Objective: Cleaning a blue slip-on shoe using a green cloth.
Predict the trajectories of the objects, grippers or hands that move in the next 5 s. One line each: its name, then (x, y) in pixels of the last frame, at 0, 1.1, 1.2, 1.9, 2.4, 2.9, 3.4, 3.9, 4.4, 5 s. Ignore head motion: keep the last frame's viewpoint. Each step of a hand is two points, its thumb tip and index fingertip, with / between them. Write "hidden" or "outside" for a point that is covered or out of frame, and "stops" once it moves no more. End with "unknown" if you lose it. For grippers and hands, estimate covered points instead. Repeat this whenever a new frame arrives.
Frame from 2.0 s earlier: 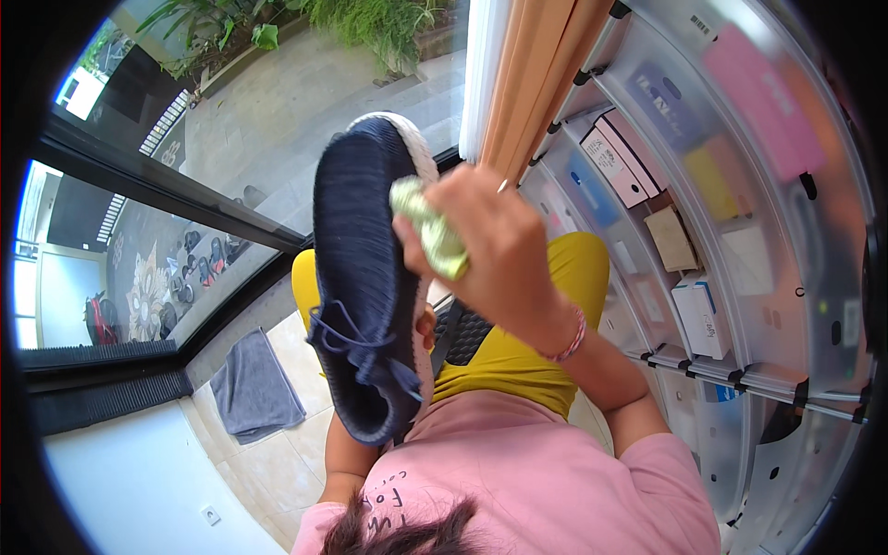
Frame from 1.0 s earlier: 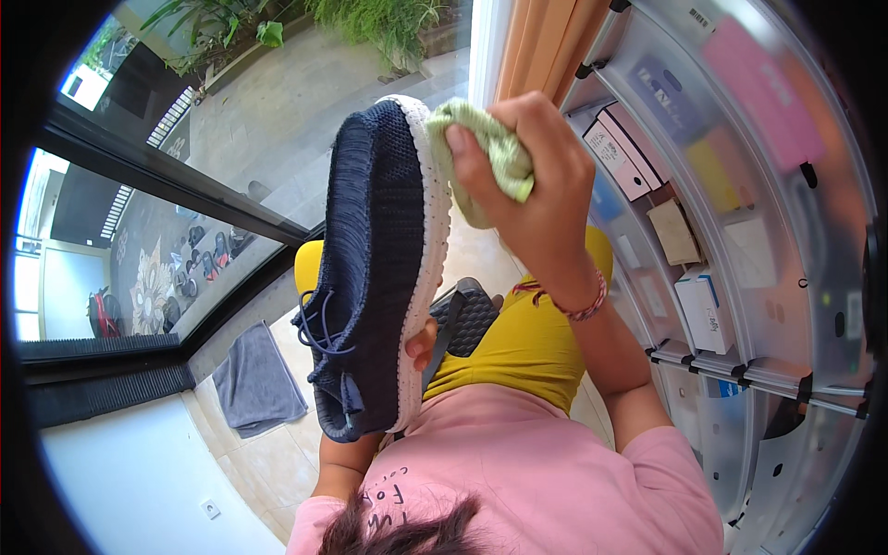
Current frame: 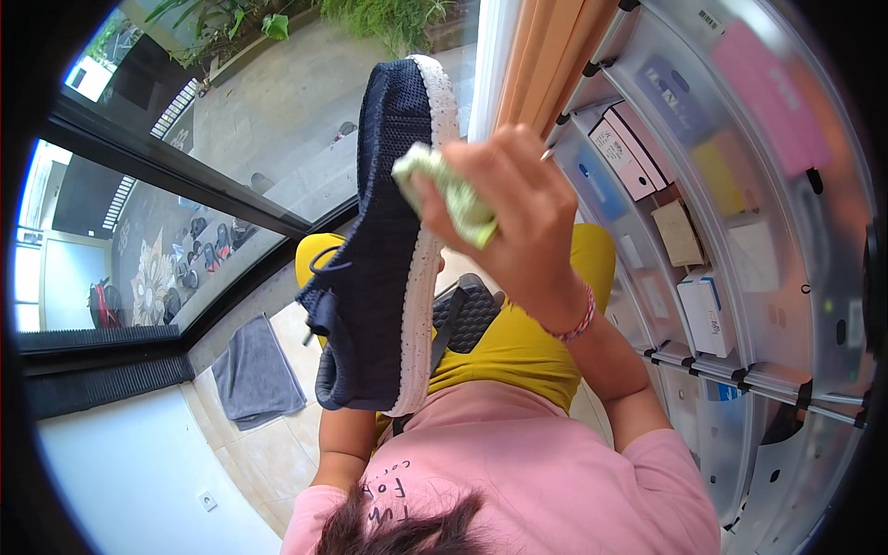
navy blue slip-on shoe: (388, 247) (379, 236) (363, 222) (352, 218) (363, 226) (382, 241) (363, 236) (379, 242) (412, 269) (366, 235)
light green cloth: (447, 191) (435, 154) (403, 214) (430, 289) (420, 315) (476, 157) (449, 203) (420, 311) (559, 141) (429, 299)
left hand: (395, 247)/(399, 229) (371, 236)/(372, 211) (367, 241)/(356, 212) (339, 222)/(354, 185) (340, 249)/(357, 208) (374, 208)/(391, 177) (380, 183)/(398, 160) (375, 221)/(394, 195) (388, 262)/(407, 233) (339, 272)/(383, 229)
right hand: (422, 193)/(442, 170) (402, 159)/(427, 139) (385, 217)/(403, 196) (403, 290)/(412, 267) (396, 323)/(404, 300) (444, 165)/(464, 145) (409, 215)/(421, 191) (402, 324)/(411, 304) (522, 117)/(547, 103) (404, 299)/(415, 270)

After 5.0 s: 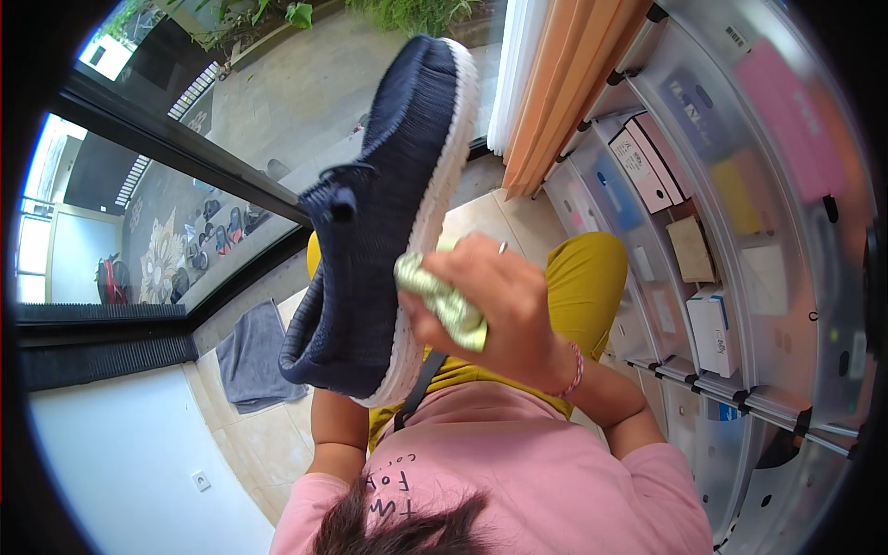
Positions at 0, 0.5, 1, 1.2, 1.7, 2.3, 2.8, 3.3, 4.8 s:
navy blue slip-on shoe: (382, 229) (351, 215) (337, 216) (338, 210) (330, 202) (348, 207) (352, 185) (368, 217) (364, 211)
light green cloth: (441, 298) (462, 302) (462, 281) (456, 288) (468, 279) (461, 305) (488, 318) (504, 310) (549, 211)
left hand: (352, 264)/(399, 224) (339, 207)/(383, 145) (298, 213)/(360, 161) (286, 216)/(319, 178) (255, 223)/(277, 174) (271, 221)/(295, 174) (280, 254)/(296, 184) (295, 314)/(321, 269) (308, 322)/(327, 253)
right hand: (416, 297)/(429, 268) (426, 324)/(443, 296) (430, 314)/(454, 292) (416, 323)/(437, 304) (431, 296)/(458, 278) (496, 206)/(474, 216) (515, 191)/(487, 193) (547, 176)/(519, 177) (528, 178)/(543, 174)

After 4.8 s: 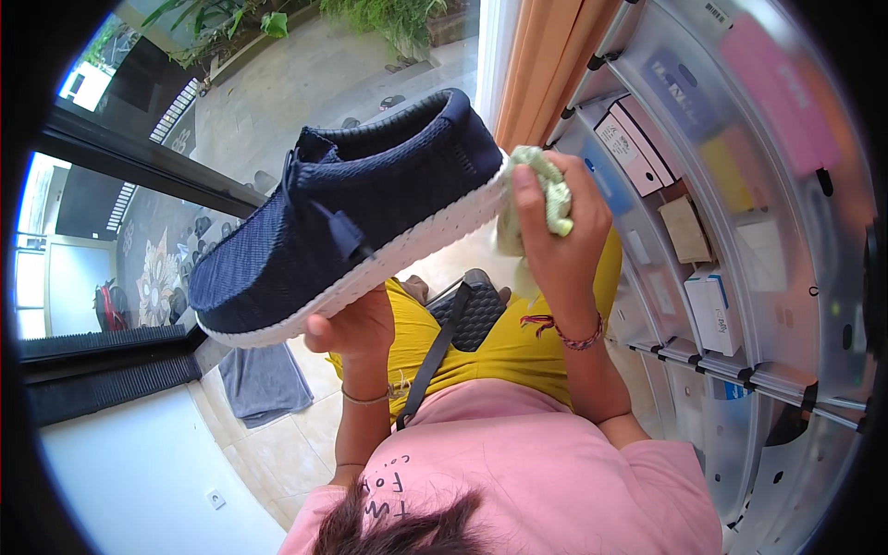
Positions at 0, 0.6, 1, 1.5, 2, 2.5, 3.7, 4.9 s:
navy blue slip-on shoe: (350, 219) (380, 223) (400, 257) (396, 256) (385, 237) (381, 224) (399, 258) (407, 280)
light green cloth: (536, 205) (510, 237) (463, 289) (483, 212) (459, 312) (432, 338) (527, 161) (546, 229)
left hand: (304, 336)/(316, 265) (287, 300)/(331, 233) (328, 280)/(378, 230) (328, 279)/(371, 237) (331, 264)/(374, 222) (340, 244)/(368, 213) (339, 305)/(371, 255) (330, 336)/(363, 271)
right hand: (512, 173)/(527, 168) (479, 216)/(497, 197) (430, 289)/(443, 270) (459, 209)/(476, 193) (409, 344)/(417, 316) (389, 372)/(406, 353) (505, 124)/(523, 119) (506, 218)/(527, 200)

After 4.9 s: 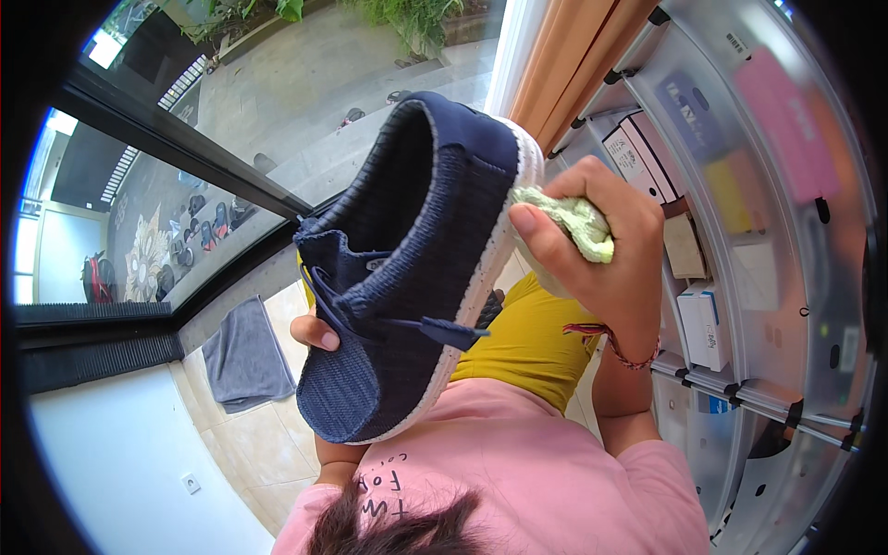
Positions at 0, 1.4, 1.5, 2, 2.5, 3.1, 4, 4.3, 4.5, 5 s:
navy blue slip-on shoe: (413, 271) (413, 257) (407, 260) (400, 242) (379, 246) (403, 249) (409, 246) (422, 268) (416, 263) (405, 227)
light green cloth: (566, 229) (561, 262) (563, 247) (459, 315) (489, 219) (463, 259) (474, 298) (595, 189) (572, 202) (492, 252)
left hand: (330, 322)/(369, 258) (349, 310)/(398, 216) (355, 268)/(404, 182) (320, 302)/(362, 195) (310, 294)/(339, 192) (331, 306)/(372, 220) (322, 267)/(375, 206) (299, 263)/(351, 211) (316, 246)/(373, 199) (335, 250)/(383, 221)
right hand: (529, 215)/(550, 199) (535, 230)/(539, 216) (534, 213)/(538, 203) (430, 311)/(441, 287) (464, 228)/(502, 167) (444, 250)/(469, 221) (459, 290)/(478, 265) (573, 161)/(587, 148) (531, 198)/(548, 177) (466, 249)/(483, 232)

